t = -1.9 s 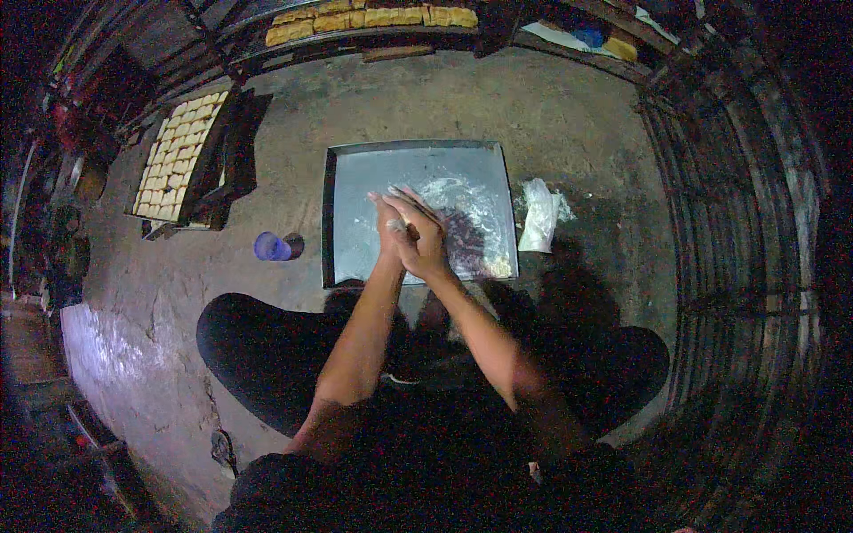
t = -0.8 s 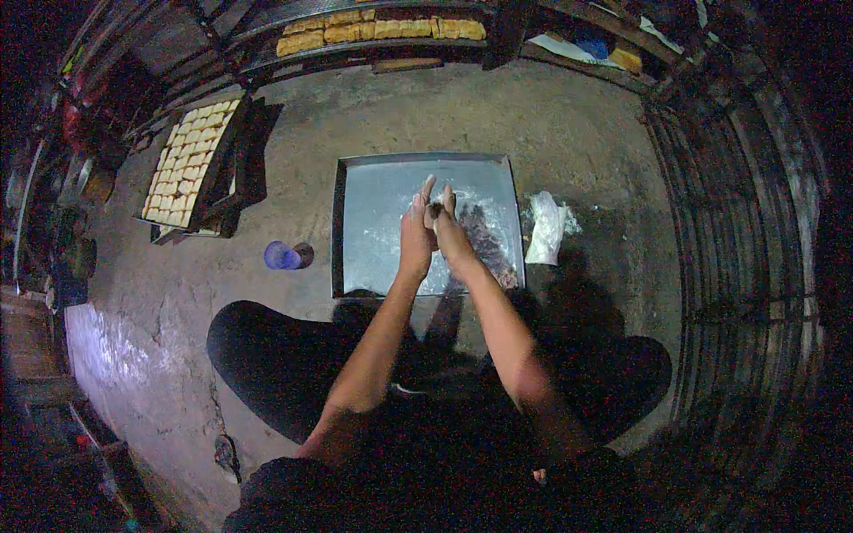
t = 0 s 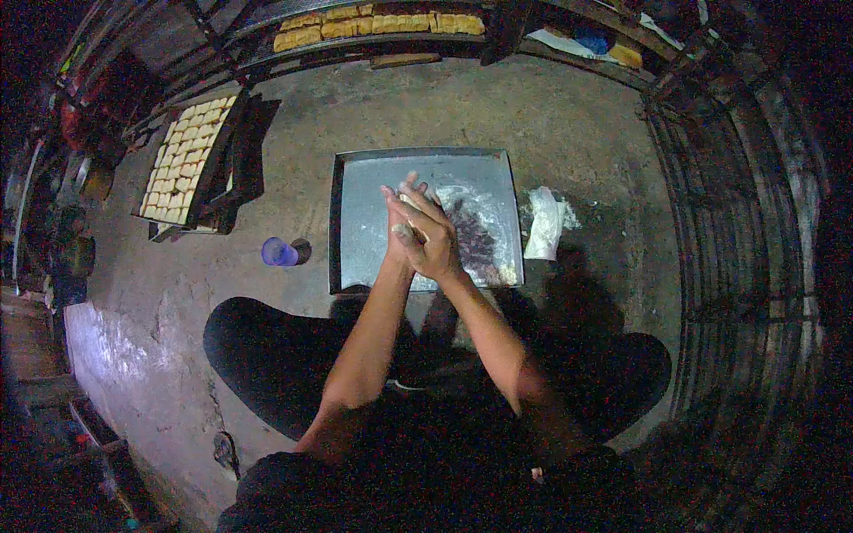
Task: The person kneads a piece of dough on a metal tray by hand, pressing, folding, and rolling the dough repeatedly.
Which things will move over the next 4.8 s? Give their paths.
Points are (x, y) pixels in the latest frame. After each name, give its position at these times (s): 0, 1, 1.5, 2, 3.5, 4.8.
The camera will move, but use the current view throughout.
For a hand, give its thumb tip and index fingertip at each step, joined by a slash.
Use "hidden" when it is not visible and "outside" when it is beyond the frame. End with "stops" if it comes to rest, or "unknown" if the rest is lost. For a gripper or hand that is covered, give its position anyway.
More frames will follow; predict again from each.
pale yellow piece of dough: (407, 203) (435, 231) (421, 230) hidden (424, 212) (413, 215)
left hand: (380, 192)/(415, 177) (417, 192)/(443, 182) (386, 189)/(408, 206) (390, 194)/(439, 179) (393, 195)/(430, 182) (388, 187)/(419, 187)
right hand: (398, 227)/(400, 201) (439, 178)/(459, 166) (458, 191)/(443, 180) (433, 195)/(434, 193) (432, 199)/(423, 193) (408, 217)/(412, 189)

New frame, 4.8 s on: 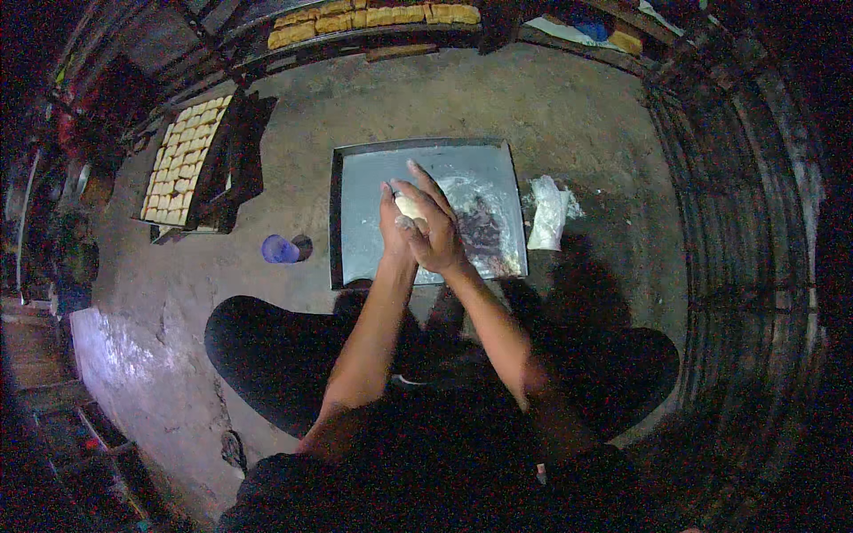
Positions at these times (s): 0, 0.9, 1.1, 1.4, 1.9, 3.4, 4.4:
pale yellow piece of dough: (409, 208) (435, 218) (422, 222) (426, 211) (431, 198) hidden (448, 198)
left hand: (383, 180)/(415, 179) (410, 178)/(432, 200) (386, 179)/(402, 197) (395, 172)/(418, 186) (413, 169)/(451, 176) (447, 188)/(444, 202) (452, 207)/(443, 195)
right hand: (403, 212)/(406, 182) (459, 179)/(449, 180) (453, 180)/(443, 168) (467, 176)/(441, 172) (422, 191)/(440, 141) (467, 173)/(459, 209) (470, 174)/(463, 185)

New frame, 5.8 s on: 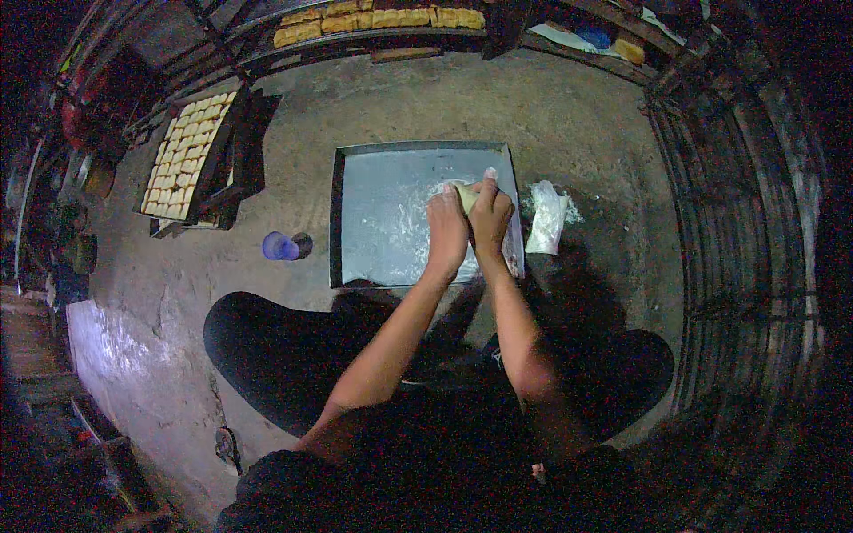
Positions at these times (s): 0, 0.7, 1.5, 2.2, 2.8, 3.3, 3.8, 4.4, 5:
pale yellow piece of dough: (467, 199) (426, 215) (420, 219) (455, 209) (434, 230) (438, 220) (440, 214) (425, 246) (429, 227)
left hand: (447, 185)/(463, 200) (392, 160)/(413, 194) (373, 163)/(422, 155) (442, 188)/(447, 211) (410, 185)/(415, 217) (424, 190)/(430, 212) (430, 191)/(428, 208) (410, 196)/(412, 219) (393, 189)/(404, 220)
right hand: (489, 172)/(469, 190) (448, 170)/(447, 205) (425, 191)/(417, 172) (476, 179)/(459, 209) (448, 185)/(450, 214) (440, 194)/(436, 196) (450, 185)/(447, 197) (424, 207)/(430, 223) (443, 197)/(452, 212)

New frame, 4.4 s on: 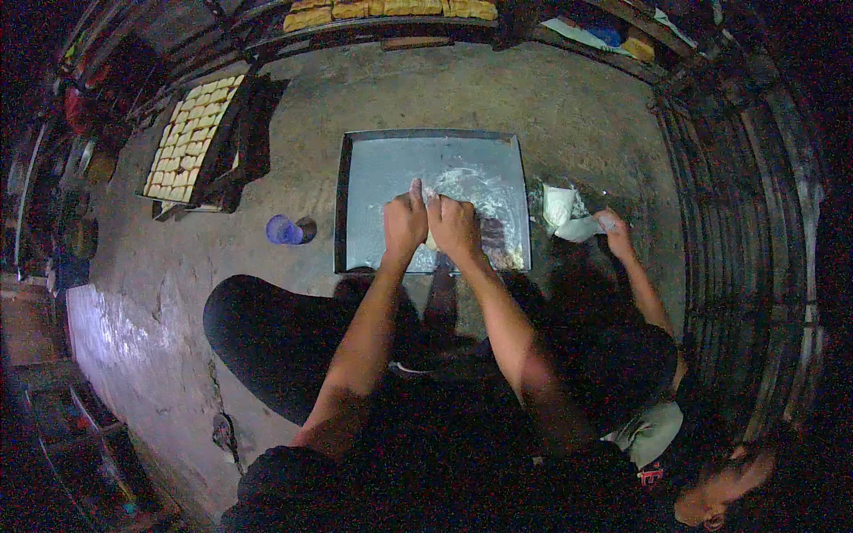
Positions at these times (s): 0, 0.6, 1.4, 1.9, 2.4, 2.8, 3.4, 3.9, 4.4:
pale yellow piece of dough: (431, 233) (435, 214) (428, 190) (435, 195) (425, 183) (464, 187) (435, 199) (425, 200) (440, 188)
left hand: (417, 182)/(418, 206) (400, 175)/(410, 206) (413, 186)/(420, 182) (406, 171)/(435, 179) (391, 164)/(421, 174) (444, 171)/(450, 183) (413, 153)/(419, 189) (404, 140)/(456, 138) (412, 145)/(449, 175)
right hand: (431, 194)/(436, 210) (450, 184)/(459, 200) (446, 188)/(441, 172) (424, 213)/(434, 176) (457, 175)/(435, 168) (480, 160)/(466, 181) (452, 156)/(451, 190) (441, 169)/(436, 152) (444, 164)/(477, 118)

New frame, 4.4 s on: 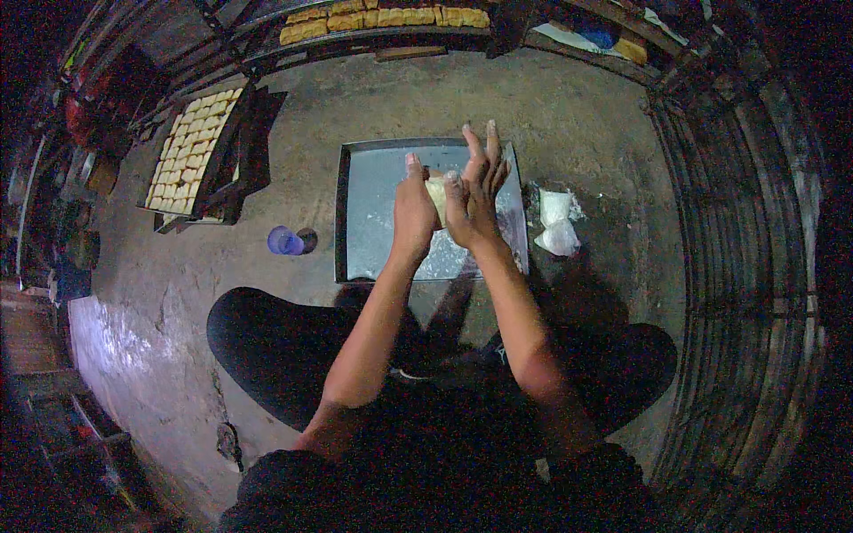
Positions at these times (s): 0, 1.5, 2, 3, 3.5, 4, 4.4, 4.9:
pale yellow piece of dough: (437, 199) (434, 202) (441, 209) (454, 199) (440, 187) (444, 185) (446, 190) (415, 194)
left hand: (410, 157)/(446, 185) (422, 181)/(427, 207) (426, 176)/(428, 194) (425, 172)/(425, 197) (438, 192)/(432, 192) (432, 178)/(429, 181) (414, 161)/(445, 171) (376, 164)/(403, 186)
right hand: (441, 175)/(472, 129) (440, 182)/(441, 191) (449, 178)/(451, 193) (481, 162)/(481, 184) (461, 173)/(460, 161) (461, 177)/(459, 169) (434, 212)/(439, 168) (440, 184)/(430, 172)

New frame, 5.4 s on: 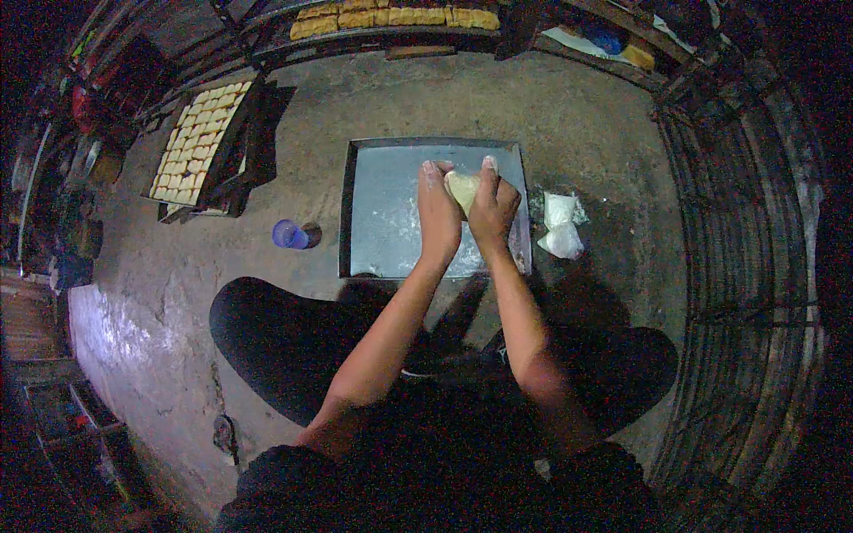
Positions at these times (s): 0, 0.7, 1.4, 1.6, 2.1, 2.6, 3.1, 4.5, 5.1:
pale yellow piece of dough: (462, 191) (445, 202) (449, 208) (434, 204) (441, 204) (450, 181) (448, 200) (414, 198) (444, 200)
left hand: (430, 164)/(452, 177) (406, 151)/(427, 189) (416, 143)/(457, 149) (398, 142)/(463, 141) (407, 156)/(439, 183) (426, 156)/(443, 186) (430, 165)/(434, 187) (394, 157)/(409, 191) (431, 166)/(421, 171)
right hand: (487, 161)/(471, 187) (466, 166)/(466, 197) (480, 163)/(460, 193) (465, 167)/(459, 160) (469, 163)/(465, 160) (457, 164)/(453, 173) (450, 162)/(455, 183) (406, 220)/(414, 174) (439, 212)/(446, 209)

